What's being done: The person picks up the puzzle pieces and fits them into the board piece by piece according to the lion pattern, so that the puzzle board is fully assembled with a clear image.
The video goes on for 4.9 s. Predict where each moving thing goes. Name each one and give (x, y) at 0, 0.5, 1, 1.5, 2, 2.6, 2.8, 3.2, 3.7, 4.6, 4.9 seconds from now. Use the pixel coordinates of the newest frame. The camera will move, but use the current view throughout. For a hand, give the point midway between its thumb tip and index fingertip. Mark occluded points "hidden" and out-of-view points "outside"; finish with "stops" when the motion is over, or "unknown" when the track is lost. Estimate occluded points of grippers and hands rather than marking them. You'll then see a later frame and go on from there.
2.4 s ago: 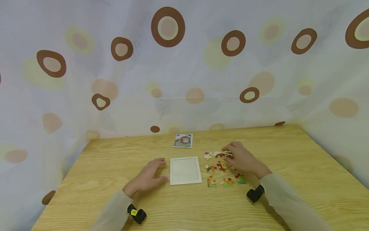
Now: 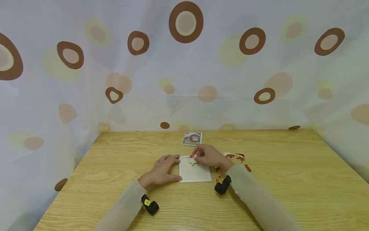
white corner puzzle piece with pink mark: (193, 157) (186, 160) stops
white puzzle piece with top of lion's mane: (229, 156) (229, 156) (229, 156) (229, 156) (229, 156) (229, 156) (227, 155) (229, 155) (211, 153) (192, 160) (191, 160)
right hand: (197, 155) (191, 156) (190, 156) (190, 155) (200, 151) (229, 151) (230, 153) (230, 154) (215, 151) (197, 156) (196, 156)

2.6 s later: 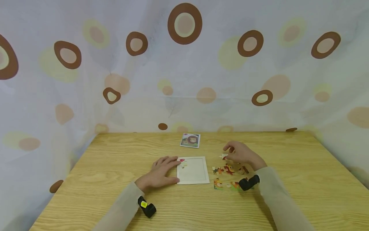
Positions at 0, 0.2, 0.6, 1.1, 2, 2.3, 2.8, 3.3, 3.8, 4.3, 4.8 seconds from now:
white puzzle piece with top of lion's mane: (224, 157) (225, 157) (226, 156) (209, 155) (190, 162) stops
right hand: (227, 152) (228, 154) (228, 156) (213, 153) (195, 157) (194, 157) (196, 155) (212, 151) (237, 155) (240, 158) (234, 153)

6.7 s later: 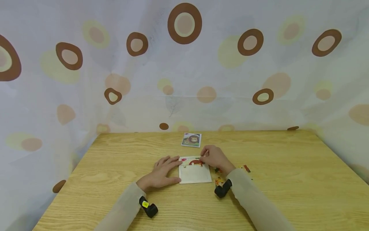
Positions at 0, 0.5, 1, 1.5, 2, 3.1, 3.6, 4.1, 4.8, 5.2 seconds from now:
edge puzzle piece with green and orange patches: (219, 169) (219, 169) (219, 169) (212, 165) (203, 164) (186, 169) stops
right hand: (204, 156) (217, 157) (222, 166) (214, 160) (208, 160) (192, 165) (189, 165) (190, 162) (221, 158) (233, 163)

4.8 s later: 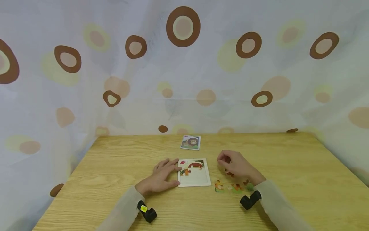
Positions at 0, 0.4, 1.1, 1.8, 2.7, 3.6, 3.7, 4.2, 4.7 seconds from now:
puzzle piece with red-brown mane: (229, 173) (229, 171) (229, 166) (211, 166) (192, 170) stops
right hand: (220, 161) (232, 166) (231, 166) (215, 163) (198, 165) (198, 166) (198, 166) (214, 160) (238, 161)

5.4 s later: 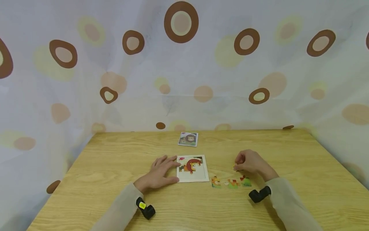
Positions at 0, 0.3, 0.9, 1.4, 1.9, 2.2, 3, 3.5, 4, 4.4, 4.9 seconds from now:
edge puzzle piece with lion's face: (238, 167) (236, 167) (230, 165) (211, 165) (198, 166) stops
right hand: (237, 164) (236, 163) (231, 157) (213, 158) (203, 160) (202, 160) (201, 159) (214, 173) (217, 181) (219, 181) (217, 176)

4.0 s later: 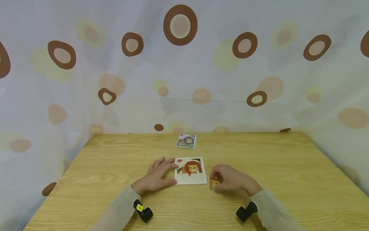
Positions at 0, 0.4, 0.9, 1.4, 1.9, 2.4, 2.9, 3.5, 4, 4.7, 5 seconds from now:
orange and green corner puzzle piece: (214, 184) (214, 184) (212, 180) (198, 172) (183, 174) (183, 175) stops
right hand: (215, 183) (217, 183) (215, 178) (199, 171) (185, 173) (185, 175) (184, 176) (183, 176) (185, 175) (192, 179) (209, 176)

